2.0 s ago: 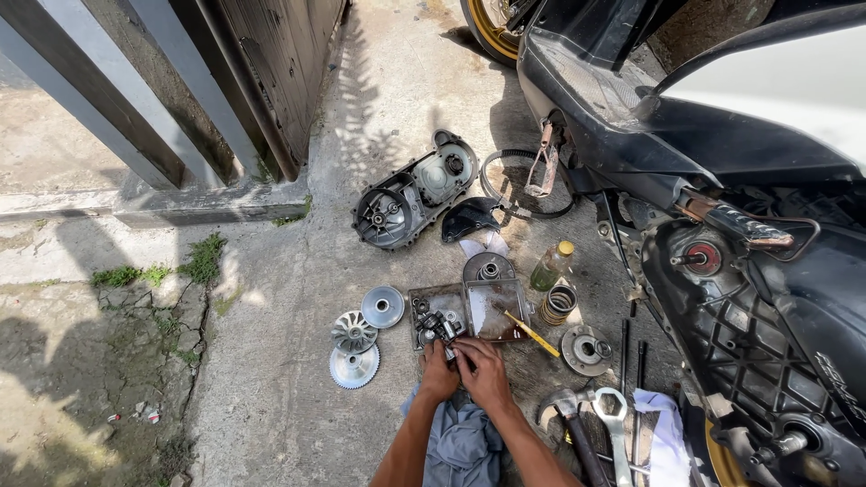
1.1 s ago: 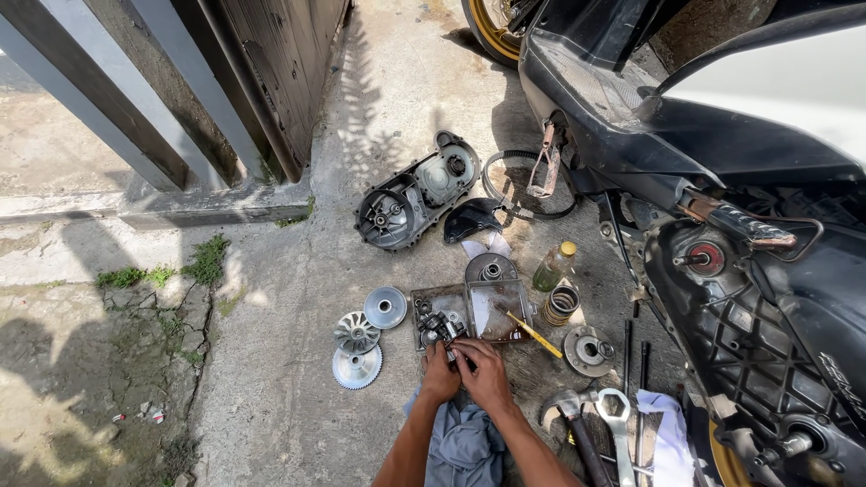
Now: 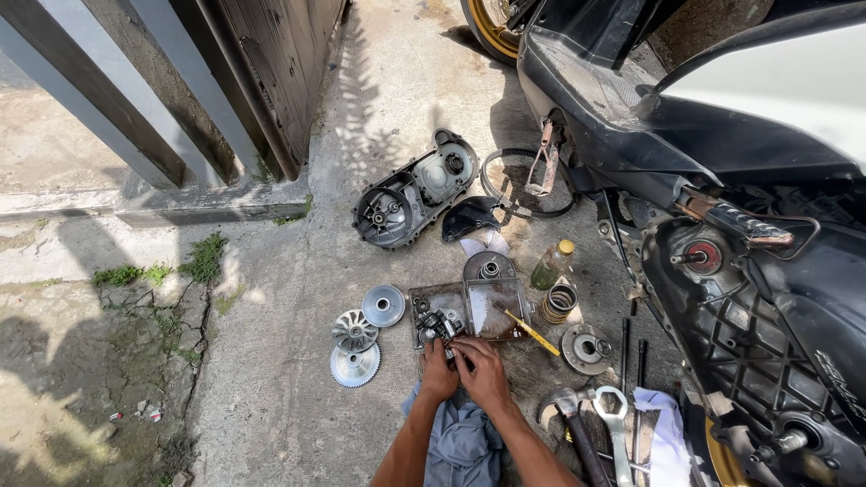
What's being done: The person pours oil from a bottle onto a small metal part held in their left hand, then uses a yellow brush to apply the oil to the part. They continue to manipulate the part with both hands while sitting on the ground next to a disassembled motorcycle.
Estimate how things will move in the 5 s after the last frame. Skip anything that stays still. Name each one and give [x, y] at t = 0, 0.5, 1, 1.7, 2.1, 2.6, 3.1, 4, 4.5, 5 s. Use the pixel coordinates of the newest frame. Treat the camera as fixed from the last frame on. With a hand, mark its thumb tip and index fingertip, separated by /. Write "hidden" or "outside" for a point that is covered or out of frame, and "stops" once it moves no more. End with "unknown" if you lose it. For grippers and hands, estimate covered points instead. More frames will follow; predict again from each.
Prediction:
right hand: [455, 355]/[453, 346] [462, 349]/[461, 342] [471, 344]/[469, 335] [455, 354]/[452, 345] [464, 347]/[462, 340] [453, 355]/[450, 346] [464, 350]/[461, 342] [456, 355]/[453, 347] [463, 353]/[461, 345] [471, 349]/[471, 342]

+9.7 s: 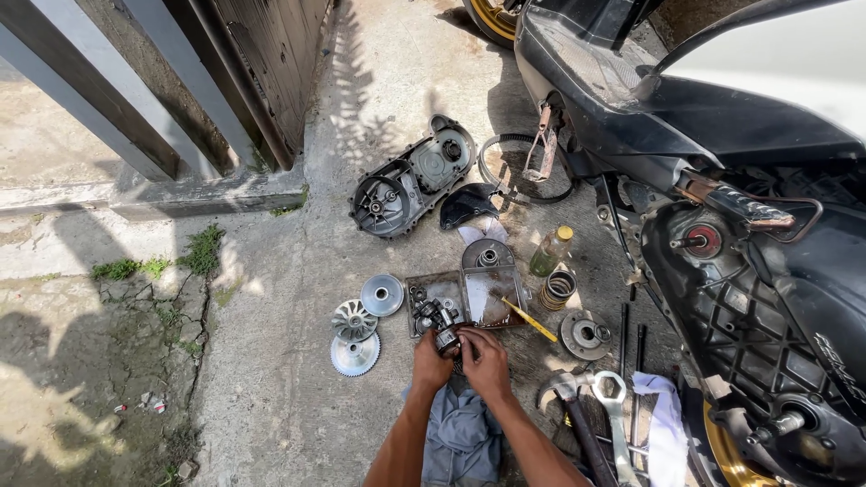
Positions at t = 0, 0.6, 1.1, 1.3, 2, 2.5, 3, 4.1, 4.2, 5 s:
right hand: [463, 343]/[459, 332] [468, 339]/[465, 331] [455, 347]/[451, 339] [468, 342]/[466, 333] [497, 326]/[494, 320] [515, 345]/[503, 323] [474, 332]/[466, 323] [458, 340]/[456, 331] [471, 336]/[469, 328] [456, 338]/[453, 329]

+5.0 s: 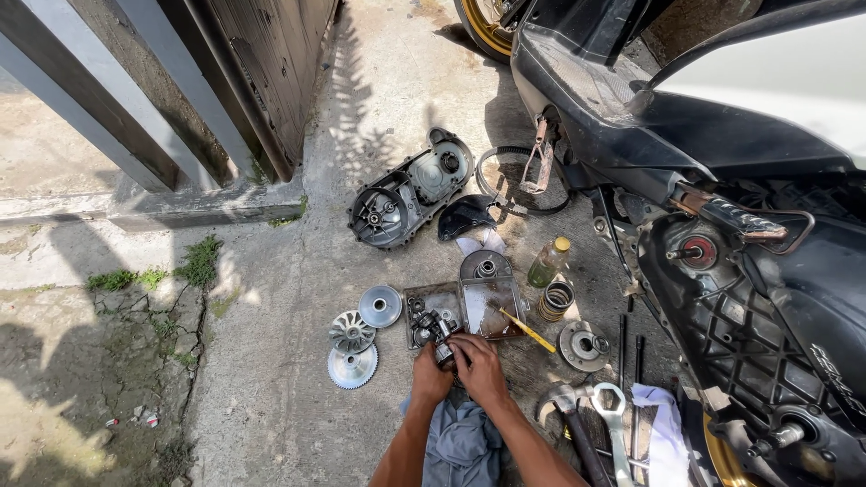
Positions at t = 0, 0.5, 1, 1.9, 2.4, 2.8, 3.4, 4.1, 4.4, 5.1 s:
left hand: [448, 363]/[440, 351] [448, 363]/[440, 352] [449, 366]/[438, 350] [451, 365]/[438, 345] [447, 363]/[434, 338] [448, 359]/[436, 335] [441, 360]/[434, 335] [449, 350]/[431, 336] [449, 346]/[432, 336] [449, 348]/[435, 342]
right hand: [453, 350]/[450, 341] [453, 361]/[448, 351] [463, 349]/[461, 342] [479, 325]/[481, 325] [480, 328]/[483, 334] [466, 345]/[460, 333] [445, 346]/[456, 335] [448, 349]/[455, 345] [447, 346]/[451, 338] [446, 343]/[452, 337]

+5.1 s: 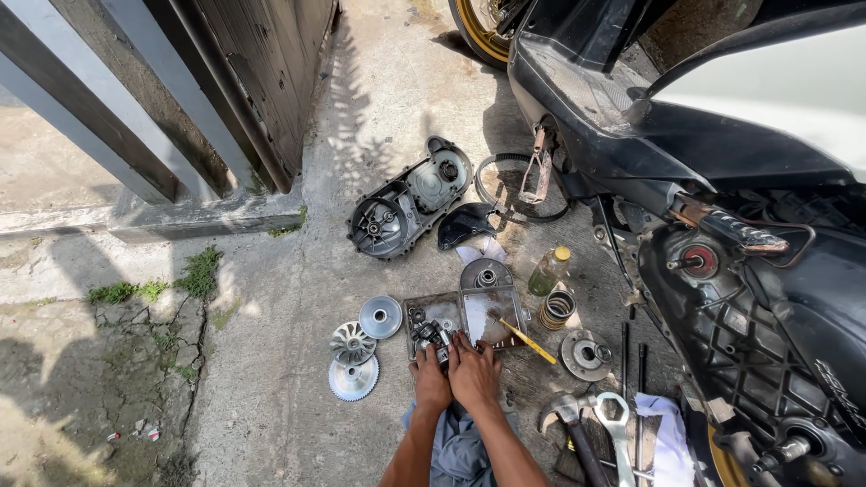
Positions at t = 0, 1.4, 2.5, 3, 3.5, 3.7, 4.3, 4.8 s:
right hand: [450, 350]/[456, 343] [448, 346]/[452, 341] [451, 342]/[459, 345] [453, 349]/[461, 348] [449, 364]/[457, 362] [451, 349]/[458, 352] [450, 357]/[459, 362] [451, 345]/[457, 342]

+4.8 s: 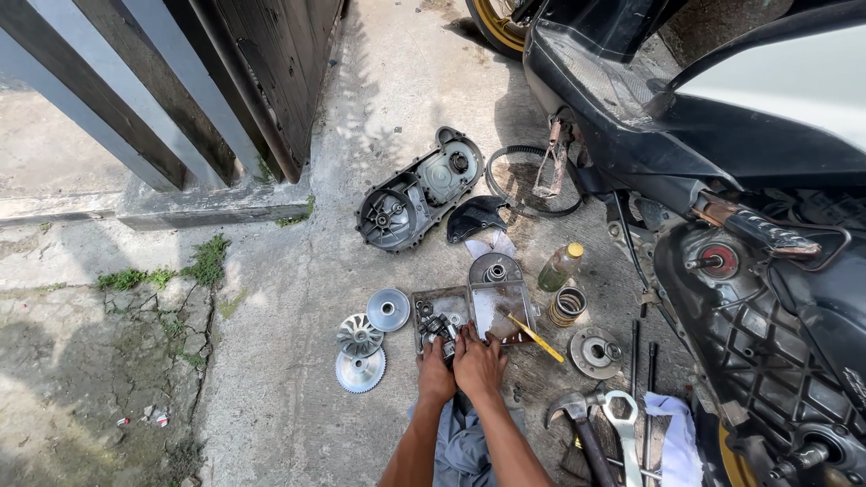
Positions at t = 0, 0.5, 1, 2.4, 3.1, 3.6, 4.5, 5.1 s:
right hand: [457, 341]/[464, 338] [455, 352]/[459, 344] [453, 344]/[459, 342] [455, 356]/[461, 346] [484, 330]/[486, 329] [459, 359]/[460, 343] [461, 349]/[459, 337] [458, 344]/[461, 338]

